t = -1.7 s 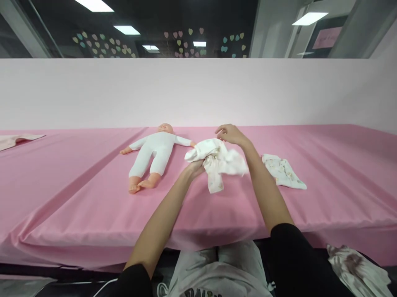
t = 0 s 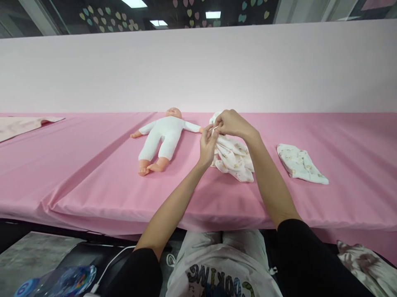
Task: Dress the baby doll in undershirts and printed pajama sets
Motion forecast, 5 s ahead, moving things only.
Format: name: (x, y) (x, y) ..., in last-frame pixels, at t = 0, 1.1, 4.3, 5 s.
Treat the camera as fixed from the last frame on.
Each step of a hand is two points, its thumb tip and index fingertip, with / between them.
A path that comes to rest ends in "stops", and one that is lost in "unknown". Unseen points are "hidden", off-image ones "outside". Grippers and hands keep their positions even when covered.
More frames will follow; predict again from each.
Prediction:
baby doll with white body: (166, 130) (166, 130) (159, 129) (215, 139)
white printed pajama top: (231, 154) (220, 146) (224, 147) (224, 147)
left hand: (215, 129)/(216, 126) (208, 136)/(207, 126) (159, 131)/(157, 134) (217, 147)/(213, 139)
right hand: (219, 130)/(216, 133) (221, 114)/(226, 113) (166, 125)/(172, 130) (234, 141)/(232, 140)

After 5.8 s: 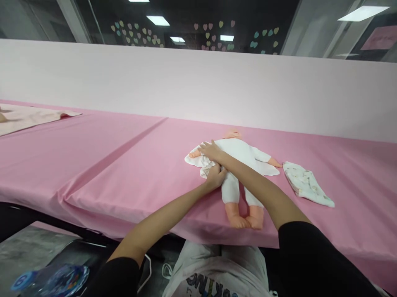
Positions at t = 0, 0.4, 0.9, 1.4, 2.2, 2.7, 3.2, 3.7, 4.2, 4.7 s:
white printed pajama top: (205, 163) (205, 157) (208, 162) (204, 157) (204, 162) (205, 155) (205, 154) (205, 154) (211, 143) (217, 159)
left hand: (227, 166)/(226, 168) (221, 159)/(223, 158) (209, 153)/(204, 143) (202, 136)/(203, 126) (219, 141)/(224, 133) (214, 139)/(212, 140) unknown
right hand: (208, 154)/(198, 150) (214, 136)/(217, 130) (220, 133)/(224, 125) (211, 144)/(208, 137) (210, 153)/(211, 144) (243, 152)/(252, 153) (246, 157)/(246, 157) (242, 158)/(242, 159) (238, 156)/(238, 158) (242, 153)/(238, 155)

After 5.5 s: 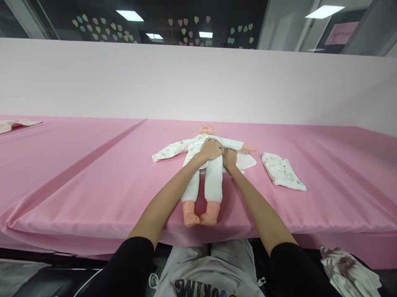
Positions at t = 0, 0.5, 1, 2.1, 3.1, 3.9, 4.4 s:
white printed pajama top: (194, 148) (195, 148) (196, 148) (229, 156) (226, 156) (210, 150) (208, 150)
left hand: (222, 150)/(222, 152) (222, 149)/(221, 151) (223, 150)/(221, 152) (231, 138)/(239, 130) (224, 134)/(220, 128) (199, 139)/(201, 134) (204, 138)/(206, 135)
right hand: (226, 152)/(223, 153) (230, 148)/(235, 143) unknown

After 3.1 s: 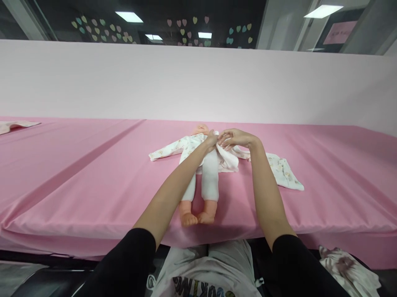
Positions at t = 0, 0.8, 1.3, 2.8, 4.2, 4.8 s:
baby doll with white body: (204, 153) (196, 152) stops
white printed pajama top: (223, 157) (205, 150) (203, 150) (194, 147) (218, 148) (222, 157)
white printed pajama pants: (282, 172) (282, 172) (282, 172) (282, 172) (282, 172) (271, 170)
left hand: (221, 135)/(218, 129) (197, 139)/(198, 135) (201, 139)/(203, 135) (198, 165)/(193, 151) (162, 147)/(159, 141) (201, 153)/(197, 141)
right hand: (222, 146)/(219, 140) (196, 144)/(197, 137) (202, 143)/(201, 136) (217, 151)/(217, 152) (251, 144)/(250, 142) (265, 155)/(265, 153)

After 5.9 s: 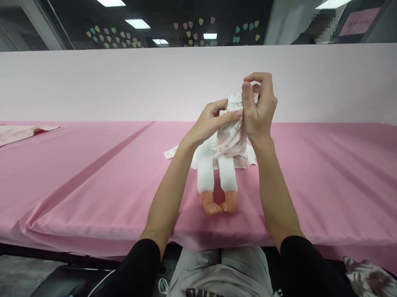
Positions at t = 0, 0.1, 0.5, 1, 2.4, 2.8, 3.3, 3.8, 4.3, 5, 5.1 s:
white printed pajama pants: (233, 130) (233, 130) (246, 152) (242, 149) (242, 140) (231, 157) (236, 140) (238, 138) (226, 131) (233, 136) (235, 136)
left hand: (244, 111)/(234, 117) (244, 109)/(234, 116) (279, 117)/(239, 124) (242, 103)/(230, 113) (221, 124)/(220, 116) (214, 123)/(216, 118) (217, 114)/(220, 111) (229, 136)/(234, 120) (207, 108)/(213, 94) (218, 103)/(222, 100) (220, 105)/(225, 104)
right hand: (247, 82)/(243, 87) (250, 75)/(251, 92) (312, 48)/(283, 99) (255, 80)/(264, 95) (258, 83)/(241, 102) (230, 141)/(230, 129) (236, 112)/(233, 109) (234, 112)/(231, 107) (220, 120)/(219, 117) (222, 123)/(223, 115) (224, 129)/(226, 116)

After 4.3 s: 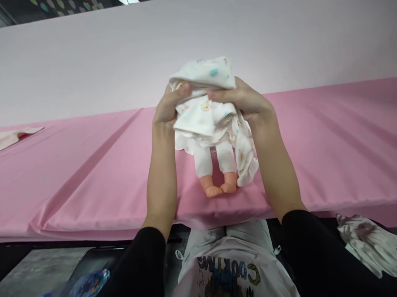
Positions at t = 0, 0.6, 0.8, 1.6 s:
white printed pajama pants: (211, 107) (220, 114) (224, 114) (225, 110)
left hand: (190, 81)/(195, 60) (203, 73)/(208, 69) (206, 75)/(213, 74) unknown
right hand: (206, 95)/(204, 91) (210, 99)/(211, 88) (213, 106)/(214, 89) (226, 73)/(235, 87)

